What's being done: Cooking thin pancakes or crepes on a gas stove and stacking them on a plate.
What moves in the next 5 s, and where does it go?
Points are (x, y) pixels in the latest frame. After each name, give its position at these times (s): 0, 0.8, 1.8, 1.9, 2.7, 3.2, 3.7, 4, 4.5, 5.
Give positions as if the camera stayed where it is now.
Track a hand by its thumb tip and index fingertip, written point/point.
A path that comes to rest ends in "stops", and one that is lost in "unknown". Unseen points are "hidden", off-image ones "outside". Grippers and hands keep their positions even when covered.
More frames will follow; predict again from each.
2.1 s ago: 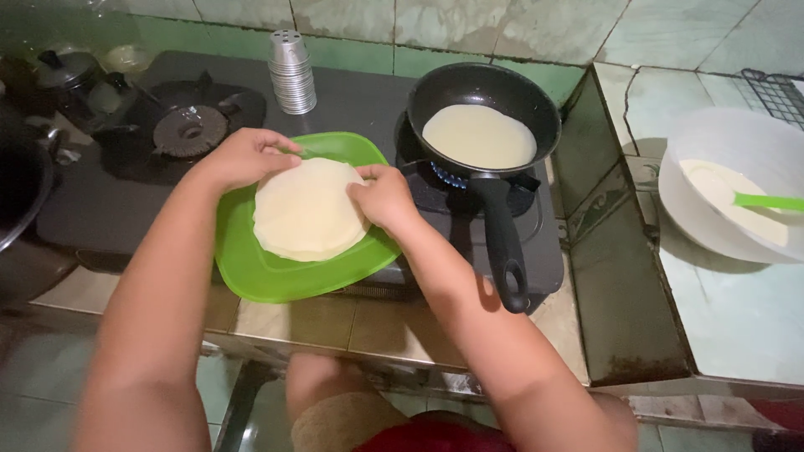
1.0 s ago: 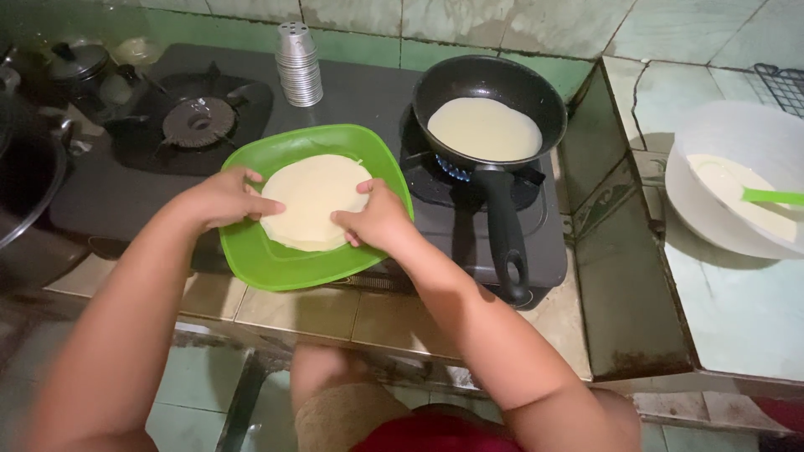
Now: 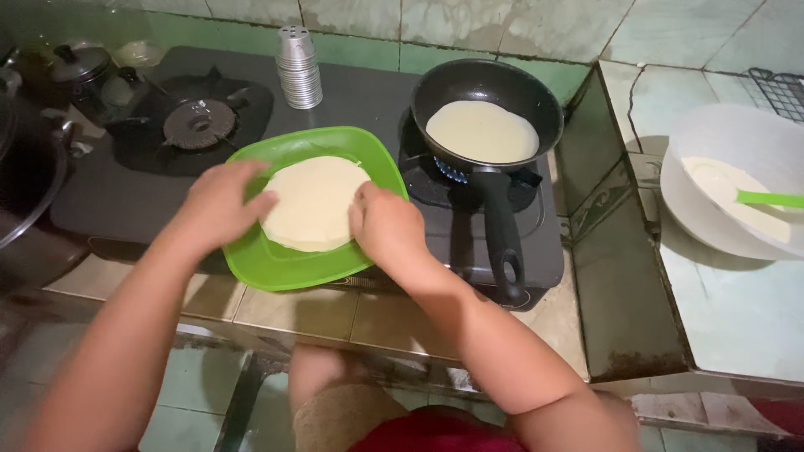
green plastic plate: (312, 208) (312, 208) (312, 208) (312, 208) (312, 208) (312, 208) (296, 207) (270, 194) (183, 143) (189, 138)
stack of cooked crepes: (314, 202) (316, 195) (322, 199) (322, 199) (322, 199) (322, 199) (304, 201) (277, 187) (194, 141) (196, 134)
left hand: (274, 208)/(259, 175) (312, 238)/(307, 188) (453, 298)/(439, 308) (419, 250)/(408, 272) (390, 188)/(393, 183) (359, 201)/(355, 194) (241, 252)/(244, 267) (200, 250)/(206, 242) (140, 197)/(126, 192) (175, 205)/(134, 218)
right hand: (345, 216)/(355, 201) (317, 281)/(324, 217) (644, 196)/(692, 224) (630, 173)/(672, 208) (614, 174)/(613, 172) (608, 177)/(607, 178) stops

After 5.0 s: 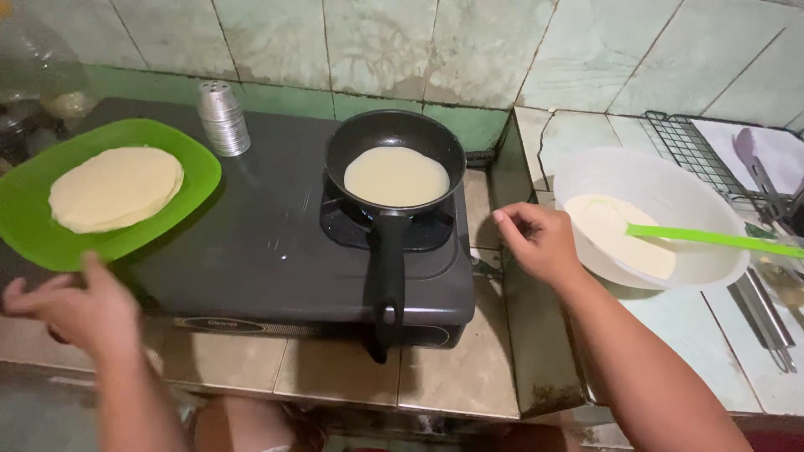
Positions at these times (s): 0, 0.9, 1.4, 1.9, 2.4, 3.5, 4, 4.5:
left hand: (85, 261)/(38, 277) (317, 150)/(326, 150) (309, 139)/(314, 149) (308, 142)/(313, 151) (302, 133)/(306, 132) (286, 163)/(301, 135) (302, 164)/(314, 153) (290, 152)/(290, 162)
right hand: (498, 217)/(501, 217) (474, 252)/(468, 238) (472, 254)/(468, 247) (471, 253)/(467, 244) (490, 237)/(469, 218) (505, 238)/(498, 243) (503, 228)/(499, 217) (480, 232)/(487, 227)

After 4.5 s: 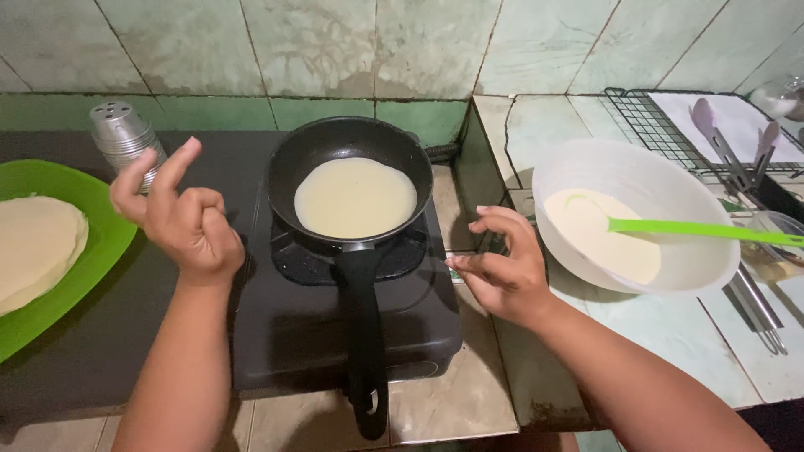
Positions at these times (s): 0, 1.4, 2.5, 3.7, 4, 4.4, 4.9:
left hand: (213, 203)/(216, 214) (240, 194)/(223, 218) (216, 190)/(215, 148) (154, 195)/(78, 175) (161, 189)/(153, 200) (302, 365)/(291, 380) outside
right hand: (453, 264)/(460, 260) (461, 252)/(458, 238) (493, 252)/(473, 203) (490, 253)/(470, 204) (458, 243)/(467, 240) (472, 263)/(514, 283) (459, 293)/(463, 308)

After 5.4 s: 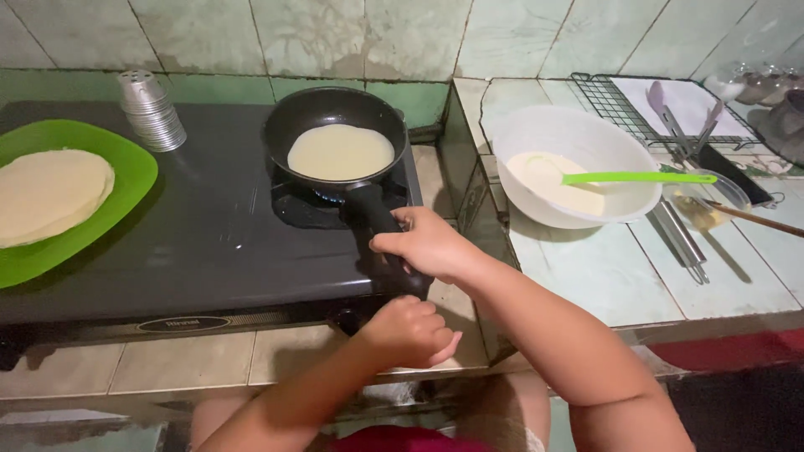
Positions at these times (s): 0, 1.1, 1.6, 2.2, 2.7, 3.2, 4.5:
left hand: (456, 337)/(426, 343) (352, 213)/(363, 225) (352, 212)/(354, 221) (341, 201)/(347, 214) (338, 203)/(345, 216) (337, 201)/(345, 215) (467, 144)/(472, 133)
right hand: (374, 245)/(381, 248) (364, 247)/(365, 256) (407, 198)/(426, 202) (411, 195)/(422, 197) (414, 191)/(425, 195) (416, 188)/(430, 192) (415, 236)/(435, 226)

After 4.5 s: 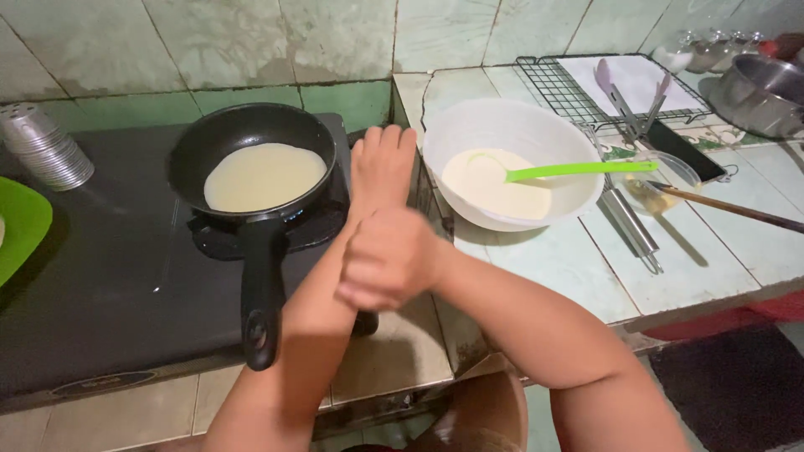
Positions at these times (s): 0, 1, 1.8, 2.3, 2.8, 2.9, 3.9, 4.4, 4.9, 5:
green plastic ladle: (572, 169) (572, 169) (572, 169) (572, 169) (572, 169) (572, 169) (572, 169) (551, 120) (588, 125) (572, 114)
left hand: (405, 156)/(409, 143) (419, 146)/(427, 129) (416, 144)/(426, 121) (424, 150)/(435, 126) (399, 248)/(401, 250) (415, 255)/(395, 264) (467, 215)/(411, 130) (483, 190)/(436, 115) (501, 209)/(445, 136) (502, 210)/(445, 139)
right hand: (340, 280)/(361, 266) (336, 318)/(343, 304) (338, 321)/(347, 309) (342, 321)/(352, 300) (381, 185)/(371, 159) (376, 188)/(383, 181) (639, 114)/(652, 147) (601, 60)/(575, 95) (654, 51)/(615, 99) (625, 55)/(596, 96)

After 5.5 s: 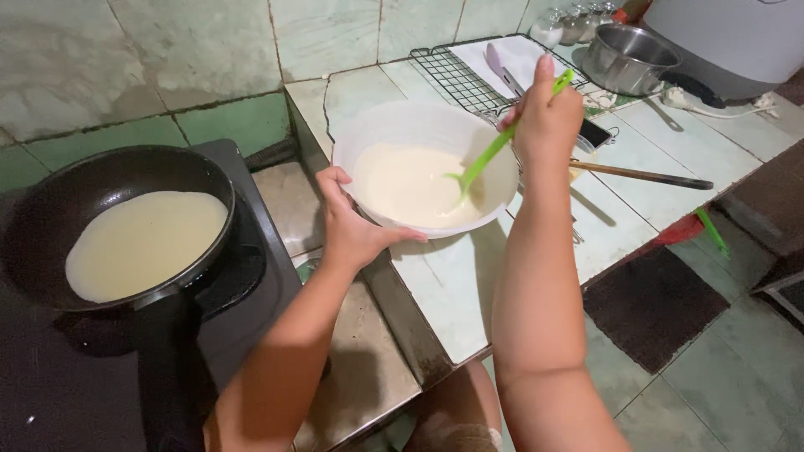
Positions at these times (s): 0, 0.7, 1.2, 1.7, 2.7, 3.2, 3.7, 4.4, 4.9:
green plastic ladle: (499, 143) (492, 134) (473, 141) (420, 138) (439, 164) (432, 132) (478, 162) (479, 140) (442, 134)
right hand: (544, 58)/(521, 108) (533, 57)/(512, 105) (513, 60)/(493, 110) (426, 98)/(414, 119) (492, 91)/(469, 122) (456, 85)/(438, 111) (538, 67)/(512, 89) (510, 66)/(499, 92) (485, 75)/(470, 94)

